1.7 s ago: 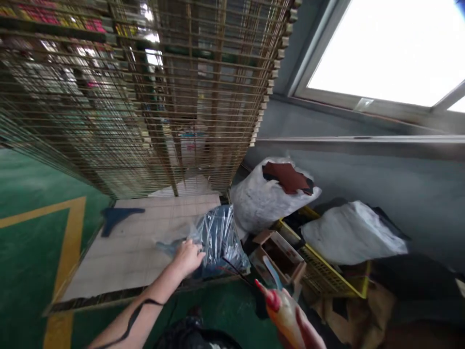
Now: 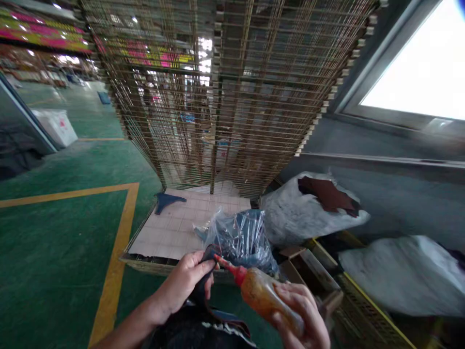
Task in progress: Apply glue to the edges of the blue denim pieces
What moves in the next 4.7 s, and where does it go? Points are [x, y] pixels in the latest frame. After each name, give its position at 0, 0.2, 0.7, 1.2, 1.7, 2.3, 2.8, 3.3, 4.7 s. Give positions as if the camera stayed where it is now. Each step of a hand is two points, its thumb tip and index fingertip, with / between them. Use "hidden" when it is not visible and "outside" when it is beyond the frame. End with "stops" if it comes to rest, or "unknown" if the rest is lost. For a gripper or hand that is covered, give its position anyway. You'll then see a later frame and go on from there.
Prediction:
glue squeeze bottle with red nozzle: [264, 295] [259, 283] [252, 277] [273, 283] [264, 295] [254, 289] [261, 275] [280, 299] [239, 273]
blue denim cut piece: [201, 291] [197, 285] [200, 284] [179, 244] [179, 241] [178, 238] [176, 236] [218, 220] [245, 252]
left hand: [216, 260]/[214, 272] [212, 257]/[210, 266] [217, 257]/[215, 266] [202, 256]/[220, 249] [201, 256]/[220, 245] [200, 251]/[218, 242] [198, 243]/[212, 234] [222, 190]/[218, 189] [246, 263]/[250, 253]
right hand: [274, 312]/[277, 296] [270, 296]/[271, 283] [263, 289]/[265, 277] [287, 289]/[285, 282] [281, 297]/[274, 288] [271, 288]/[263, 282] [275, 277]/[270, 272] [293, 290]/[274, 280] [256, 268]/[245, 248]

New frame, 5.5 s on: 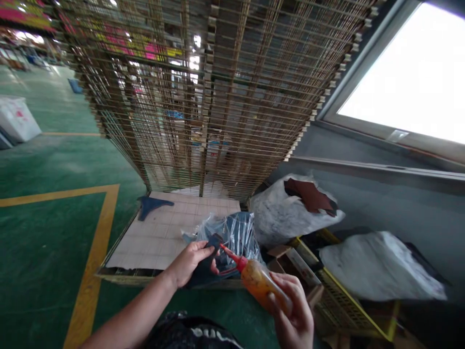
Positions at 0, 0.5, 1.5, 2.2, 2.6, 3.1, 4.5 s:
glue squeeze bottle with red nozzle: [262, 284] [261, 284] [277, 295] [259, 309] [240, 281] [215, 262] [215, 273]
blue denim cut piece: [205, 269] [203, 297] [209, 303] [198, 293] [186, 271] [161, 239] [158, 272]
left hand: [216, 247]/[215, 255] [217, 256]/[213, 264] [217, 269]/[220, 271] [195, 267]/[211, 263] [182, 256]/[196, 251] [161, 237]/[173, 231] [163, 242]/[171, 239]
right hand: [271, 295]/[272, 283] [272, 302]/[274, 291] [288, 299]/[285, 290] [272, 309]/[265, 300] [250, 282]/[247, 276] [223, 262]/[224, 260] [219, 270]/[219, 263]

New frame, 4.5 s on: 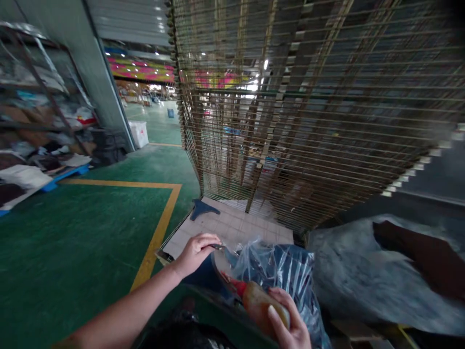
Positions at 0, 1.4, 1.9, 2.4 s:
glue squeeze bottle with red nozzle: [262, 307] [200, 217] [204, 214] hidden
blue denim cut piece: [208, 275] [191, 204] [196, 203] [201, 196]
left hand: [215, 247]/[222, 247] [191, 209]/[192, 211] [196, 206]/[194, 206] [202, 217]/[203, 224]
right hand: [268, 307]/[268, 297] [205, 212]/[207, 213] [206, 208]/[211, 213] unknown

